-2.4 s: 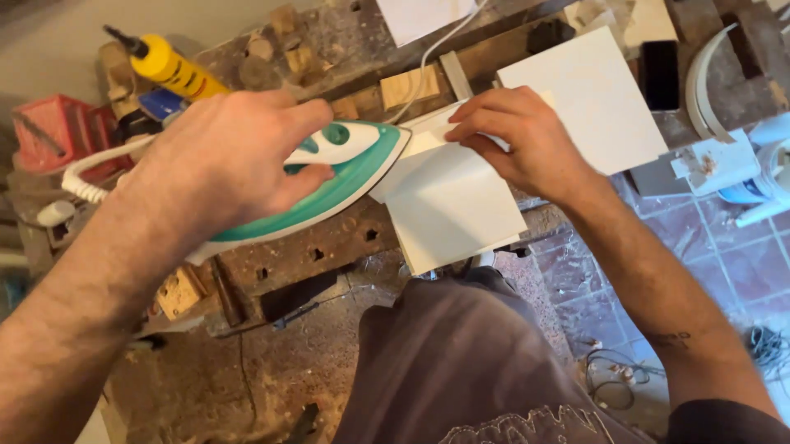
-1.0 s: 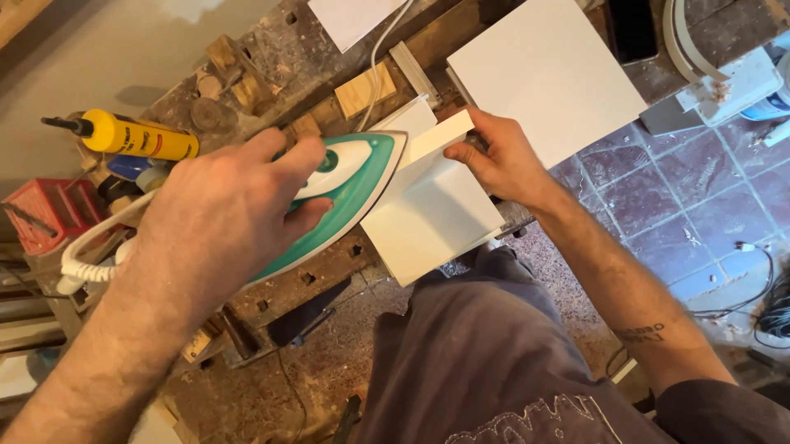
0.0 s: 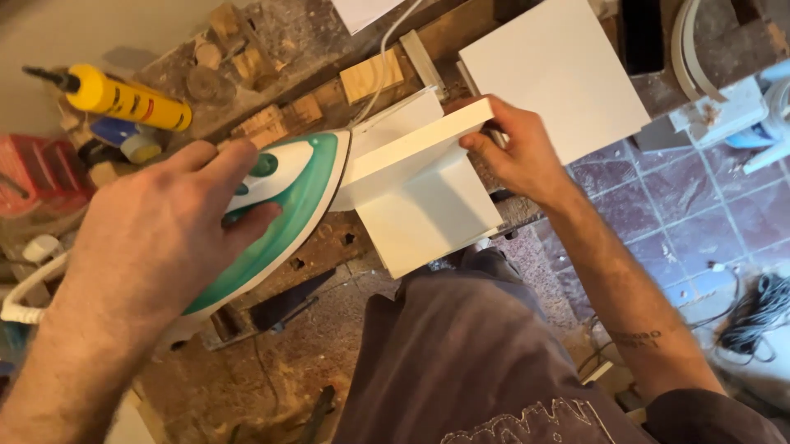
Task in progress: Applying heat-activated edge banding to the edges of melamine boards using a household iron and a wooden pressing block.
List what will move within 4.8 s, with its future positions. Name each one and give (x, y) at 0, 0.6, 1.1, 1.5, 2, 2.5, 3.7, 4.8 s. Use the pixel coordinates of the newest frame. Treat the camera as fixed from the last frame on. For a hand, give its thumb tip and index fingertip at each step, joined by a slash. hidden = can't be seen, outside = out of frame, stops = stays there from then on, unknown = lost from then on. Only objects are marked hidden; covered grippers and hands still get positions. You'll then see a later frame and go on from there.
teal and white iron: (253, 220) (254, 233) (252, 232) (252, 235) (252, 242) (258, 245) (360, 181) (463, 125)
white melamine board: (407, 160) (373, 182) (378, 178) (378, 179) (368, 193) (366, 204) (448, 149) (493, 140)
cream edge banding strip: (407, 144) (398, 140) (405, 135) (408, 134) (392, 135) (364, 155) (454, 129) hidden
left hand: (281, 210)/(252, 154) (277, 216)/(240, 171) (269, 217)/(238, 162) (268, 217)/(239, 168) (276, 226)/(243, 180) (277, 228)/(251, 168) (378, 172)/(355, 119) (476, 126)/(479, 35)
right hand: (461, 139)/(459, 120) (410, 152)/(410, 143) (396, 146)/(416, 147) (394, 157)/(400, 123) (376, 168)/(389, 135) (367, 176)/(385, 169) (488, 139)/(485, 113) (512, 130)/(508, 116)

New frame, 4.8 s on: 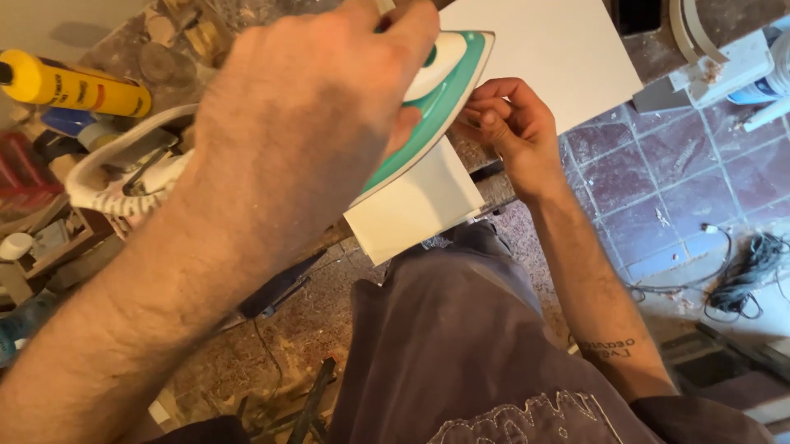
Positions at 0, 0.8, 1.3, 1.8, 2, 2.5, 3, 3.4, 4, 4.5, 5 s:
teal and white iron: (407, 123) (407, 125) (414, 126) (419, 124) (415, 124) (418, 124) (409, 125) (400, 130) (307, 175) (259, 198) (218, 226)
white melamine board: (459, 126) (465, 115) hidden hidden hidden hidden hidden hidden (411, 135) (389, 145) (373, 142)
cream edge banding strip: hidden hidden hidden hidden hidden hidden hidden hidden (428, 97) (399, 113) (373, 122)
left hand: (425, 123)/(415, 14) (418, 117)/(409, 18) (410, 112)/(402, 32) (411, 119)/(398, 35) (409, 116)/(399, 36) (410, 118)/(397, 38) (419, 116)/(410, 20) (424, 120)/(416, 9) (340, 145)/(309, 94) (277, 174)/(251, 135) (218, 212)/(175, 168)
right hand: (479, 114)/(475, 97) (456, 120)/(471, 95) (428, 120)/(411, 103) (430, 121)/(411, 106) (427, 120)/(411, 109) (427, 119)/(413, 116) (427, 118)/(414, 119) (428, 120)/(411, 108) (430, 128)/(413, 100) (429, 134)/(413, 91) (419, 127)/(412, 102)

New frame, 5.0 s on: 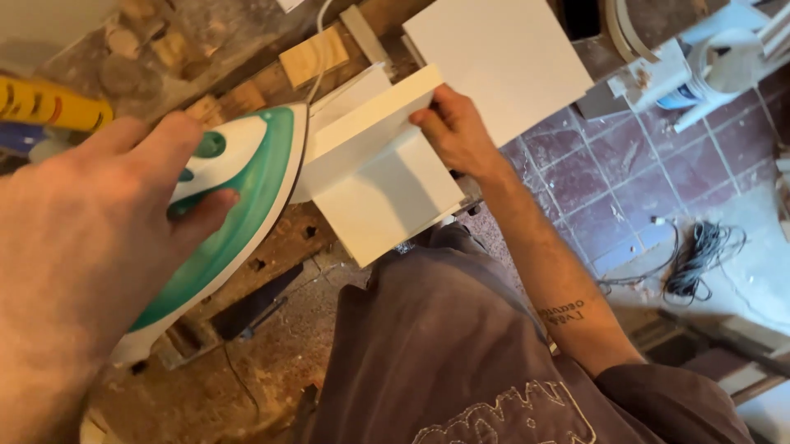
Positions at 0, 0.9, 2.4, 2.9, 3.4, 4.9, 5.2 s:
teal and white iron: (216, 220) (108, 249) (145, 273) stops
white melamine board: (368, 133) (356, 129) (339, 141) (335, 141) (365, 123) (384, 108) (241, 169)
cream edge banding strip: (368, 113) (355, 106) (343, 122) (337, 122) (365, 119) (383, 104) (241, 165)
wooden block with holes: (113, 344) (113, 344) (100, 336) outside (206, 184) (298, 133) (455, 57)
left hand: (226, 193)/(184, 145) (85, 260)/(34, 256) (122, 348)/(65, 336) outside (258, 225)/(180, 112) (344, 187)/(279, 60) (470, 129)/outside
right hand: (413, 115)/(404, 95) (418, 100)/(413, 80) (367, 123)/(359, 84) (371, 122)/(377, 93) (404, 98)/(402, 90) (412, 90)/(407, 96) (413, 98)/(407, 100)

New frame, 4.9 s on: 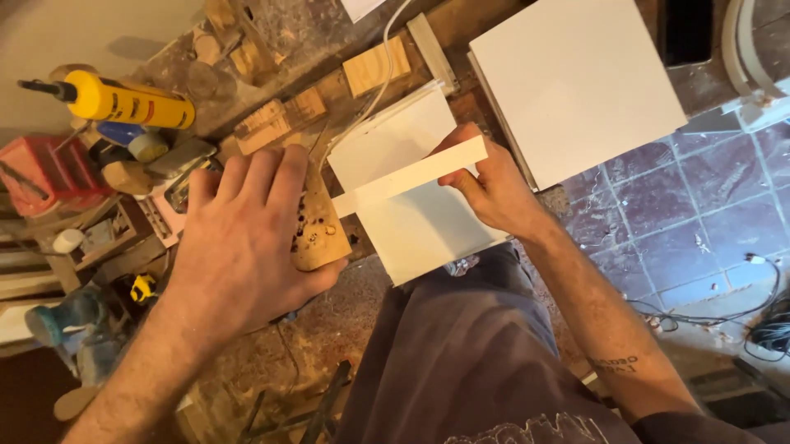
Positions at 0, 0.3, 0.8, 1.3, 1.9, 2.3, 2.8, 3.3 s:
white melamine board: (407, 180) (266, 236) (272, 244) (368, 182) (364, 201) (369, 194) (402, 196) (395, 186)
cream edge banding strip: (407, 176) (266, 233) (272, 240) (367, 179) (365, 188) (367, 180) (396, 186) (388, 175)
wooden block with holes: (315, 216) (472, 168) (461, 173) (226, 293) (298, 268) (283, 256) (208, 309) hidden
left hand: (354, 267)/(303, 147) (486, 227)/(470, 82) (477, 233)/(452, 93) (249, 335)/(219, 267) (324, 279)/(284, 240) (318, 259)/(273, 220) (301, 210)/(289, 210) (318, 182)/(299, 182)
right hand: (437, 166)/(433, 168) (436, 176)/(433, 170) (430, 180)/(435, 169) (429, 177)/(437, 174) (404, 195)/(412, 169) (412, 194)/(420, 167) (412, 186)/(419, 165) (411, 183)/(422, 161)

